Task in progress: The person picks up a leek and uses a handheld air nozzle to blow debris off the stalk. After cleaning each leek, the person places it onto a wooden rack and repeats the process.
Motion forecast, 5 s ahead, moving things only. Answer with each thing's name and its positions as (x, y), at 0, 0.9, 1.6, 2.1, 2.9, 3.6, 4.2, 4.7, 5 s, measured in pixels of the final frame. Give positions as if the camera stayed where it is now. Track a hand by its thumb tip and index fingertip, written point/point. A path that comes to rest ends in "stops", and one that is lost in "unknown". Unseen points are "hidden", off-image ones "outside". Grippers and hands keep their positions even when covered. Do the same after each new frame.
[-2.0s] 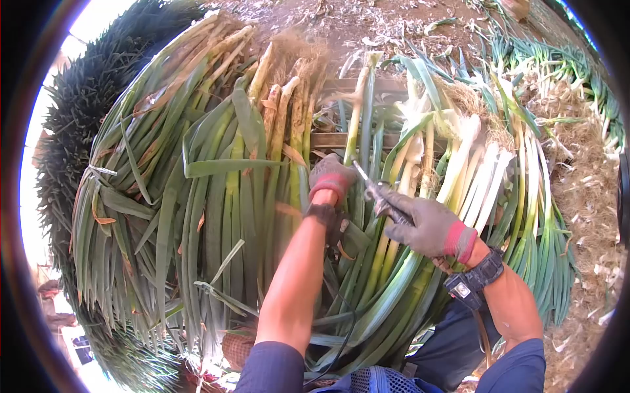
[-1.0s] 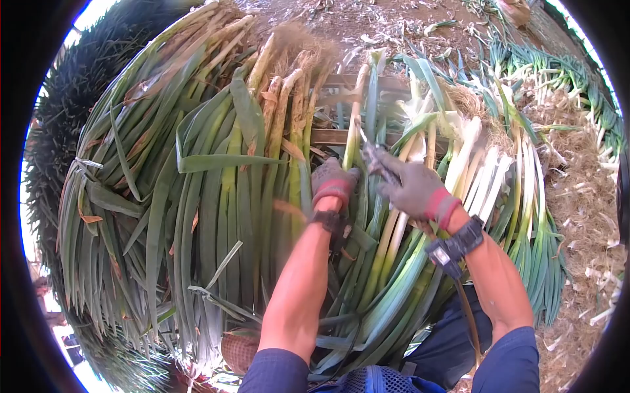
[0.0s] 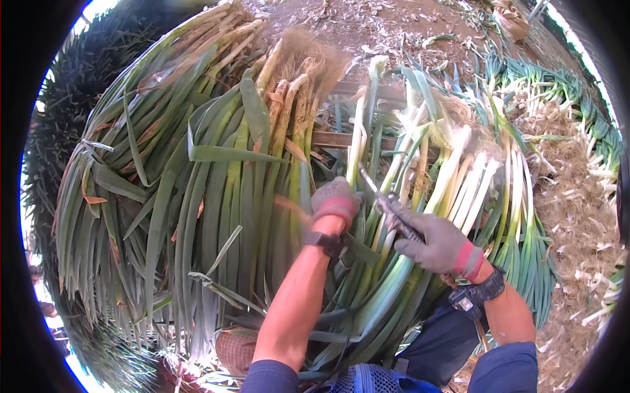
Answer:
metal air nozzle with hose: (388, 206) (355, 211) (331, 180) (322, 119) (371, 186) (379, 182) (435, 168) (361, 205) (346, 183)
slender leek: (350, 181) (353, 205) (353, 205) (353, 205) (353, 205) (353, 205) hidden hidden hidden
thick leek: (305, 167) (305, 167) (306, 189) (306, 161) (338, 224) (342, 229) (426, 248) (352, 217) (352, 217)
thin leek: hidden hidden hidden hidden hidden hidden (336, 200) (321, 176) (318, 175)
left hand: (362, 193)/(343, 192) (314, 195)/(305, 194) (341, 210)/(334, 202) (320, 180)/(299, 169) (346, 238)/(325, 216) (349, 239)/(327, 214) (409, 250)/(409, 233) (334, 192)/(320, 183) (333, 192)/(316, 175)
right hand: (400, 247)/(391, 211) (368, 241)/(359, 198) (340, 210)/(335, 174) (323, 130)/(319, 105) (379, 218)/(374, 189) (384, 211)/(377, 172) (427, 192)/(428, 155) (369, 234)/(363, 200) (352, 210)/(349, 174)

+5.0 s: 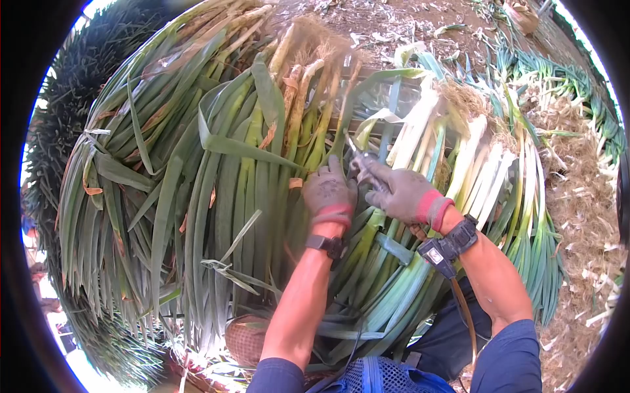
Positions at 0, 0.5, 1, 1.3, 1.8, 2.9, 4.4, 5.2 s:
metal air nozzle with hose: (365, 170) (379, 193) (358, 150) (357, 114) (367, 121) (348, 193) (373, 225) (395, 185)
thin leek: (334, 162) (333, 168) (335, 172) (339, 164) (347, 171) (362, 174) stops
medium leek: hidden hidden hidden hidden (323, 159) (312, 183) (327, 190) (294, 83)
left hand: (349, 180)/(332, 161) (321, 119)/(320, 129) (341, 178)/(329, 168) (352, 183)/(334, 165) (355, 193)/(339, 172) (356, 211)/(356, 204) (340, 194)/(316, 200) (322, 88)/(298, 74)
right hand: (372, 198)/(368, 161) (388, 225)/(381, 188) (363, 174)/(358, 142) (354, 126)/(356, 101) (366, 139)/(367, 109) (355, 221)/(350, 184) (382, 259)/(369, 219) (398, 217)/(394, 178)

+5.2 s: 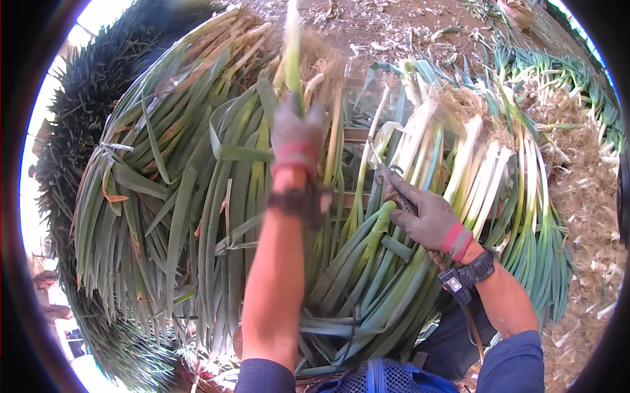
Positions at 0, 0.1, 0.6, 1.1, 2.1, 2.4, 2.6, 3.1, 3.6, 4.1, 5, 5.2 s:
metal air nozzle with hose: (392, 187) (382, 185) (362, 178) (343, 177) (404, 201) (379, 196) (373, 191) (371, 142) (364, 110) (385, 173) (369, 203) (381, 193)
medium leek: (294, 98) (314, 126) (378, 173) (382, 168) hidden hidden hidden hidden hidden hidden hidden hidden
slender curved leek: hidden hidden (307, 160) (300, 152) (336, 169) (337, 170) (335, 170) (335, 168) (335, 168) (344, 186) (377, 210) (377, 210)
large thick leek: (270, 149) (270, 149) (270, 149) (270, 149) (270, 149) (270, 149) (270, 149) (270, 149) (270, 149) (270, 149) (275, 144) (319, 171)
left hand: (320, 101)/(298, 89) (329, 159)/(311, 143) (371, 208)/(363, 199) (315, 172)/(296, 160) (328, 166)/(320, 168) (326, 166)/(318, 157) (334, 180)/(322, 170) (342, 179)/(326, 170) (343, 178)/(330, 169) (349, 196)/(342, 183) (291, 159)/(271, 144) (329, 190)/(309, 175)
right hand: (395, 216)/(391, 180) (391, 215)/(383, 180) (371, 208)/(365, 173) (352, 206)/(345, 169) (420, 236)/(411, 195) (389, 228)/(379, 193) (379, 217)/(371, 184) (373, 161)/(370, 135) (365, 124)/(362, 105) (395, 202)/(387, 172) (386, 238)/(372, 200) (396, 231)/(385, 194)

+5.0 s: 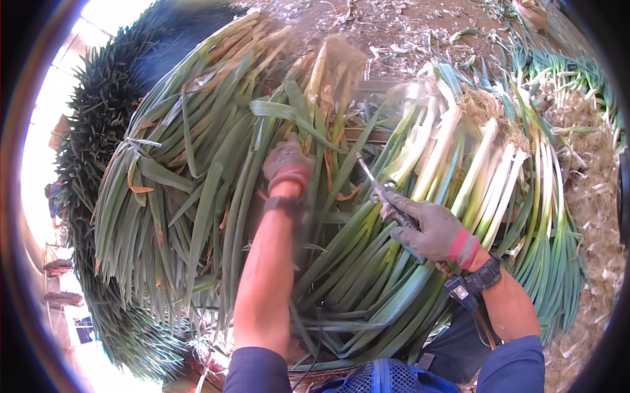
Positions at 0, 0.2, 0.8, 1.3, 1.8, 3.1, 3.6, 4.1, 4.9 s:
metal air nozzle with hose: (386, 201) (398, 191) (394, 201) (399, 125) (397, 146) (335, 230) (340, 170) (353, 201) (348, 182)
large thick leek: (298, 142) (339, 169) (356, 186) (358, 184) (355, 186) (382, 244) stops
long leek: hidden hidden (308, 183) (308, 183) (308, 183) (300, 210) (300, 207) (307, 206) (314, 188)
left hand: (313, 158)/(294, 143) (349, 188)/(330, 174) (359, 206)/(344, 181) (362, 208)/(348, 185) (363, 207)/(352, 186) (312, 226)/(308, 224) (306, 218)/(294, 209) (311, 214)/(300, 206) (318, 192)/(307, 185)
right hand: (401, 235)/(389, 198) (411, 229)/(402, 192) (399, 227)/(395, 197) (395, 135)/(396, 113) (399, 168)/(400, 143) (350, 252)/(337, 219) (343, 194)/(341, 163) (363, 229)/(351, 196) (352, 210)/(346, 176)

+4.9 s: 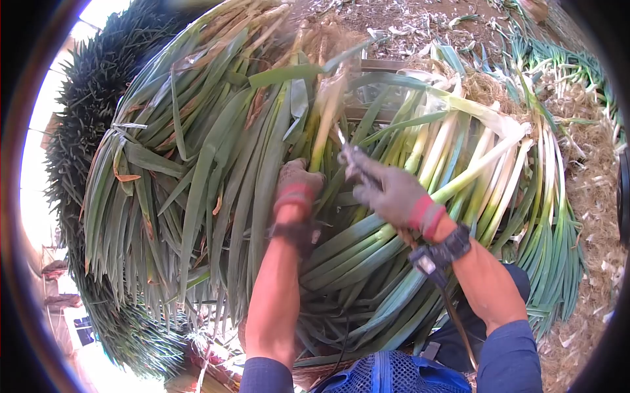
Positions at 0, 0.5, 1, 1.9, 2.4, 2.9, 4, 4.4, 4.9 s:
metal air nozzle with hose: (353, 161) (359, 130) (373, 163) (467, 178) (499, 183) (420, 160) (370, 177) (348, 96) (364, 131)
long leek: (314, 169) (314, 168) (328, 123) (403, 164) (467, 195) (426, 160) stops
slim leek: hidden hidden hidden hidden hidden (317, 137) (328, 152) (332, 156) (338, 169)
left hand: (318, 173)/(306, 166) (322, 174)/(309, 168) (333, 133)/(323, 129) (407, 181)/(396, 168) (469, 212)/(463, 194) (321, 147)/(313, 139) (337, 159)/(322, 157) (338, 160)/(325, 157) (343, 178)/(327, 170)
right hand: (358, 191)/(352, 154) (364, 153)/(359, 121) (388, 198)/(376, 156) (468, 212)/(461, 164) (505, 217)/(499, 177) (439, 208)/(424, 165) (384, 205)/(368, 168) (352, 111)/(346, 83) (372, 151)/(363, 122)

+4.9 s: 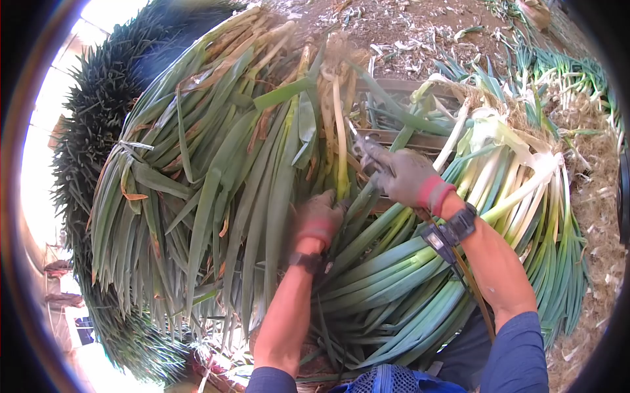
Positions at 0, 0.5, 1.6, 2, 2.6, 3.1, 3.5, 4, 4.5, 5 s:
metal air nozzle with hose: (368, 157) (382, 196) (399, 196) (370, 196) (348, 102) (361, 117) (365, 132) (414, 185) (423, 147) (357, 184)
slim leek: (343, 192) (382, 213) (385, 188) (385, 188) (385, 188) (385, 188) (385, 188) (385, 188) (385, 188) hidden
broad-leaved leek: hidden hidden (338, 185) (337, 167) (336, 160) (344, 177) (349, 189) (388, 212) (400, 218) (394, 240)
left hand: (347, 202)/(332, 193) (379, 232)/(370, 227) (364, 265)/(348, 245) (343, 182)/(326, 168) (348, 190)/(326, 157) (353, 195)/(341, 163) (356, 209)/(348, 176) (394, 238)/(383, 196) (401, 243)/(387, 203) (342, 212)/(332, 193)
right hand: (375, 178)/(367, 148) (402, 224)/(385, 190) (410, 234)/(398, 195) (380, 219)/(369, 184) (349, 109)/(343, 90) (365, 127)/(357, 99) (368, 146)/(364, 118) (423, 212)/(414, 175) (424, 166)/(428, 142) (371, 217)/(360, 175)

